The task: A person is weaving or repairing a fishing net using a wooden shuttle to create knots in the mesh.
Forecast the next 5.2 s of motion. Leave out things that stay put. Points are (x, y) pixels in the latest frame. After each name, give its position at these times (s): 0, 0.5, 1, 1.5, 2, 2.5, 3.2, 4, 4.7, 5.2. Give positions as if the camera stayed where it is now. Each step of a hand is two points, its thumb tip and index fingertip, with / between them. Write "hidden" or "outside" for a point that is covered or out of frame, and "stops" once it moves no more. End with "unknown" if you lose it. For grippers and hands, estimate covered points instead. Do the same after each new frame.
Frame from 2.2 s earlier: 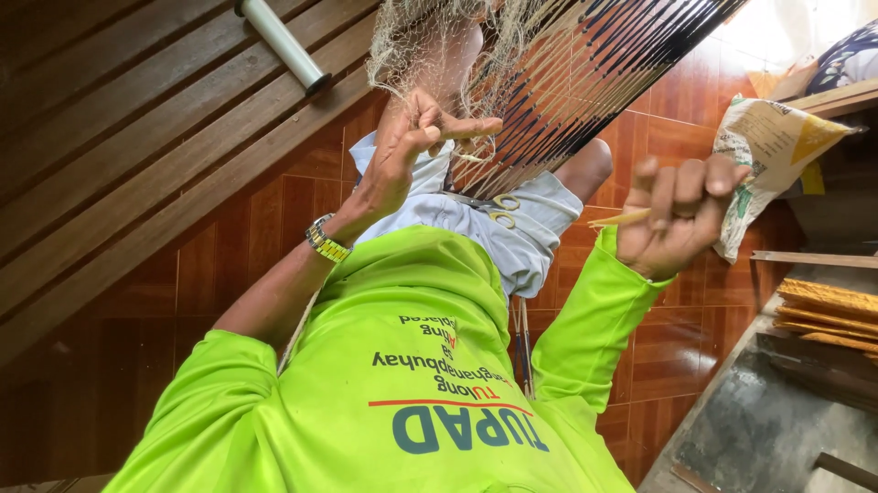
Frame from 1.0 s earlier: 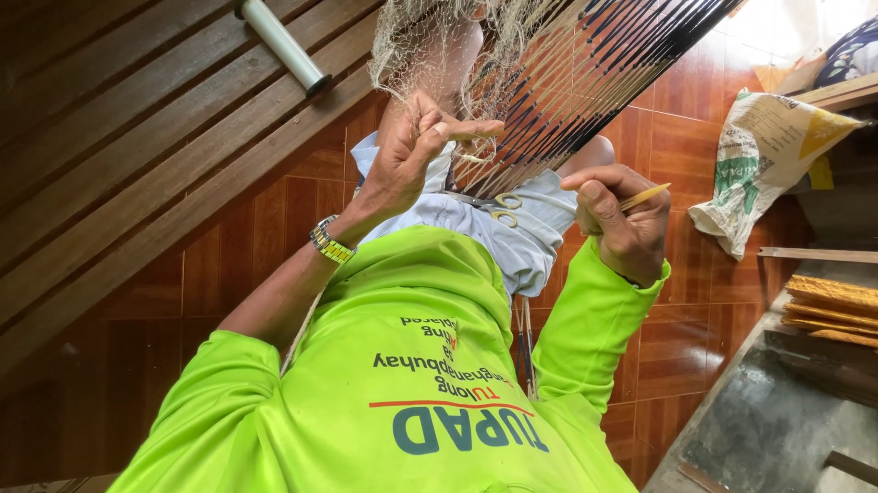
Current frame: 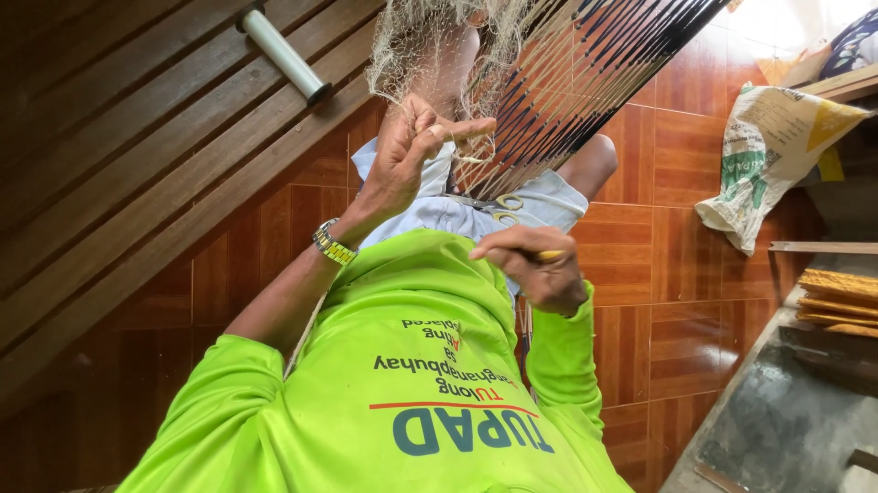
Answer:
white fishing net: (446, 48) (450, 46) (432, 57) (448, 60) (438, 68) (451, 70) (445, 34) (451, 18) (465, 5) (457, 9)
wooden netting shuttle: (547, 256) (505, 256) (509, 224) (471, 211) (443, 202) (435, 197) stops
small yellow-handled scissors: (498, 210) (498, 210) (498, 210) (498, 210) (498, 210) (498, 210) (498, 210) (555, 232) (487, 183) (482, 171)
left hand: (448, 123)/(428, 135) (454, 119)/(432, 132) (437, 126)/(416, 127) (420, 115)/(436, 134) (411, 120)/(414, 132) (412, 122)/(409, 132) (406, 122)/(419, 125) (397, 122)/(411, 129) (410, 127)/(422, 134) (408, 132)/(423, 138)
right hand: (488, 250)/(475, 252) (452, 250)/(436, 248) (493, 215)/(460, 200) (454, 204)/(450, 208) (449, 223)/(442, 204) (455, 196)/(449, 182) (502, 226)/(495, 202) (546, 259)/(561, 233) (480, 200)/(505, 176) (477, 190)/(501, 164)

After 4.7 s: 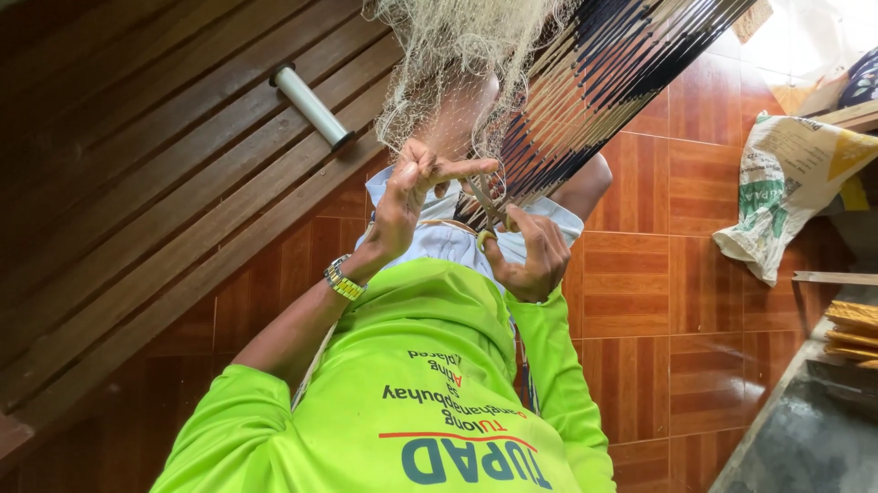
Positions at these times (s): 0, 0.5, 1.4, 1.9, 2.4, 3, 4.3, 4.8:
white fishing net: (469, 52) (462, 55) (463, 57) (465, 64) (461, 69) stops
small yellow-handled scissors: (491, 215) (478, 205) (460, 231) (459, 233) (461, 231) (457, 231) (447, 234) (449, 233)
right hand: (486, 230)/(510, 207) (483, 220)/(506, 196) (465, 265)/(475, 228) (468, 271)/(459, 236) (468, 265)/(460, 230) (468, 267)/(457, 234) stops

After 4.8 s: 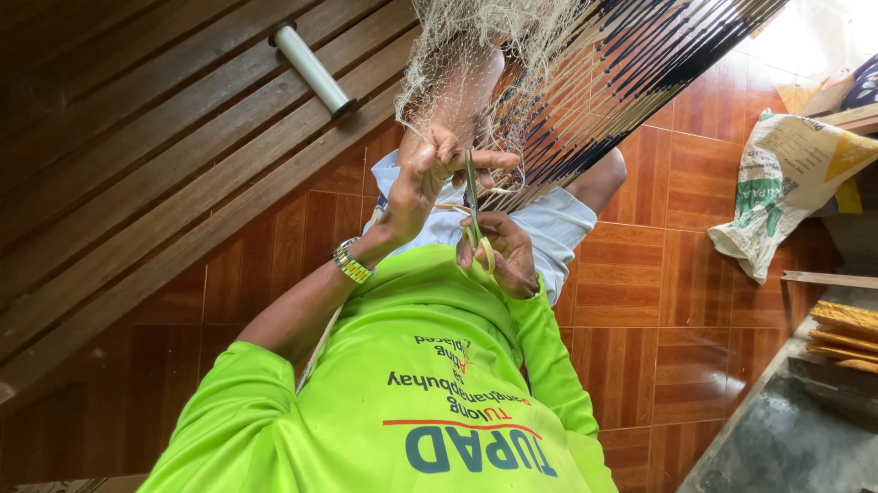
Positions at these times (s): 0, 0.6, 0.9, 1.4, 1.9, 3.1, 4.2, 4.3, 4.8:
white fishing net: (483, 48) (484, 49) (471, 44) (444, 73) (469, 66) (450, 14) (509, 42) (500, 8) (525, 4)
wooden netting shuttle: (453, 208) (453, 208) (453, 208) (453, 208) hidden (505, 196) (563, 262) (569, 268) hidden
small yellow-handled scissors: (475, 219) (475, 220) (505, 233) (513, 220) (488, 239) stops
left hand: (427, 146)/(449, 152) (425, 137)/(443, 146) (398, 131)/(416, 141) (392, 116)/(401, 132) (418, 182)/(440, 188) (362, 131)/(372, 104) (493, 211)/(524, 217) (436, 147)/(474, 145) (158, 13)/(226, 28)
right hand: (480, 254)/(464, 222) (476, 255)/(464, 222) (488, 256)/(496, 218) (519, 236)/(524, 220) (451, 222)/(448, 208) (505, 193)/(494, 182) (588, 211)/(563, 206) (650, 236)/(648, 219) outside

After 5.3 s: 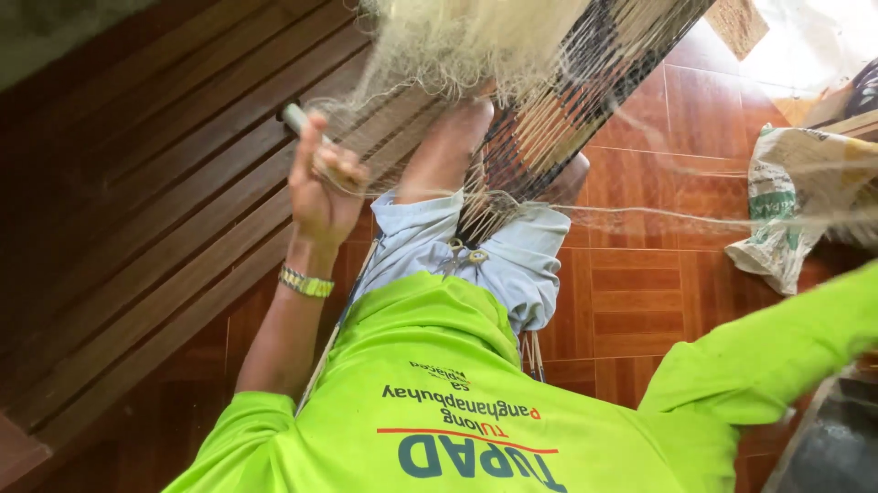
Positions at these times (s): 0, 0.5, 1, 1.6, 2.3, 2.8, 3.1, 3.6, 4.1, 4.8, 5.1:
white fishing net: (473, 48) (475, 57) (492, 86) (498, 83) (488, 100) (513, 91) (548, 94) (558, 80) (529, 97) (514, 92) (512, 91)
wooden netting shuttle: hidden hidden hidden hidden (542, 219) (537, 233) (561, 248) (602, 273) (607, 262) (601, 263) (601, 266)
left hand: (297, 125)/(318, 114) (396, 171)/(407, 169) (390, 168)/(398, 164) (307, 152)/(315, 152) (306, 161)/(294, 139) (479, 248)/(486, 248) (507, 276)/(521, 270) (390, 76)/(444, 62) (327, 148)/(323, 130) (298, 175)/(291, 171) (300, 175)/(299, 178)

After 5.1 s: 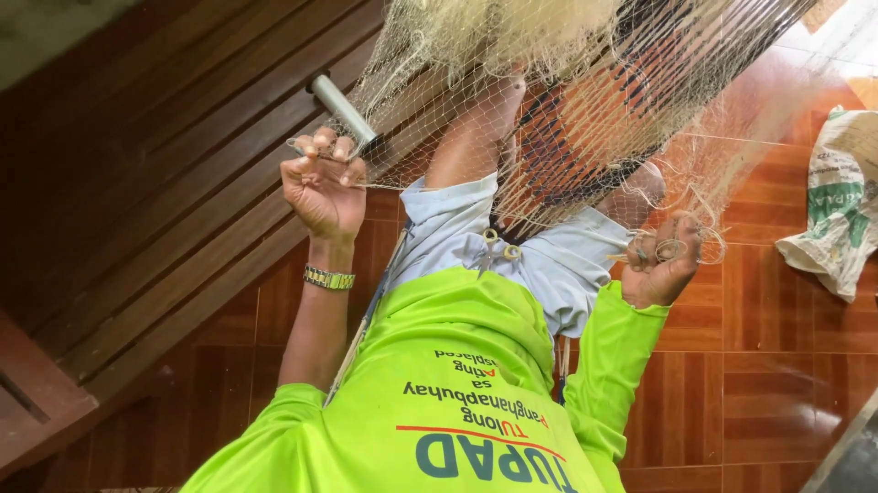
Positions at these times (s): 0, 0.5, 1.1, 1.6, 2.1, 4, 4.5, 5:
white fishing net: (535, 62) (555, 58) (602, 68) (588, 69) (570, 67) (529, 37) (560, 5) (578, 33)
wooden netting shuttle: (626, 257) (604, 255) hidden hidden hidden hidden hidden hidden
left hand: (306, 154)/(305, 156) (497, 237)/(502, 239) (533, 162)/(560, 177) (403, 97)/(421, 101) (374, 121)/(383, 112) (483, 160)/(478, 154) (485, 152)/(470, 160) (454, 129)/(512, 121)
right hand: (692, 223)/(678, 213) (677, 218)/(639, 194) (697, 228)/(675, 235) (718, 215)/(697, 219) (702, 197)/(678, 220) outside (719, 70)/(726, 101) (701, 118)/(662, 116)

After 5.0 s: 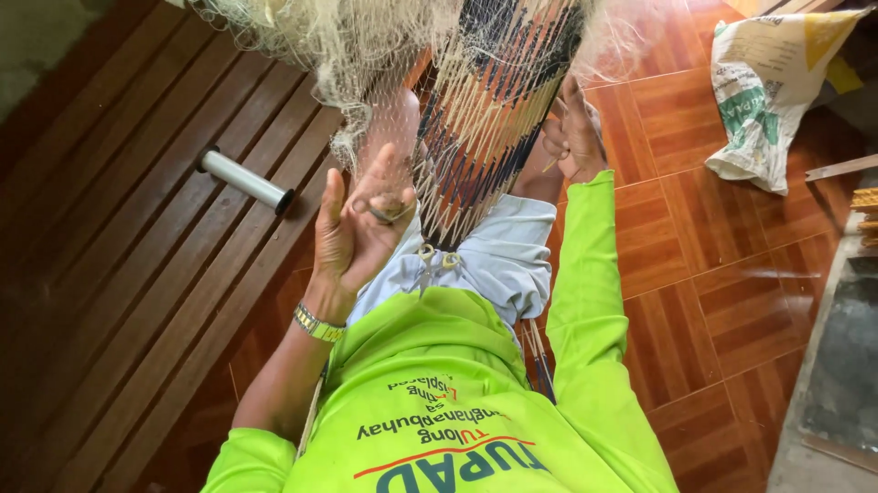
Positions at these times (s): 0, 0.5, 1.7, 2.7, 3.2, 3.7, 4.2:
white fishing net: (425, 41) (422, 56) (440, 82) (442, 84) (445, 76) (433, 64) (446, 64)
wooden netting shuttle: hidden hidden (493, 165) (481, 170) (480, 172) (483, 173) (510, 176)
left hand: (327, 171)/(393, 142) (350, 149)/(357, 144) (378, 157)/(380, 149) (413, 149)/(415, 144) (391, 159)/(390, 155) (329, 150)/(332, 126) (264, 155)/(284, 125)
right hand: (574, 82)/(545, 88) (589, 135)/(593, 114) (465, 163)/(454, 154) (452, 167)/(445, 162) (450, 170)/(443, 166) (454, 172)/(447, 168) (485, 171)/(475, 167)

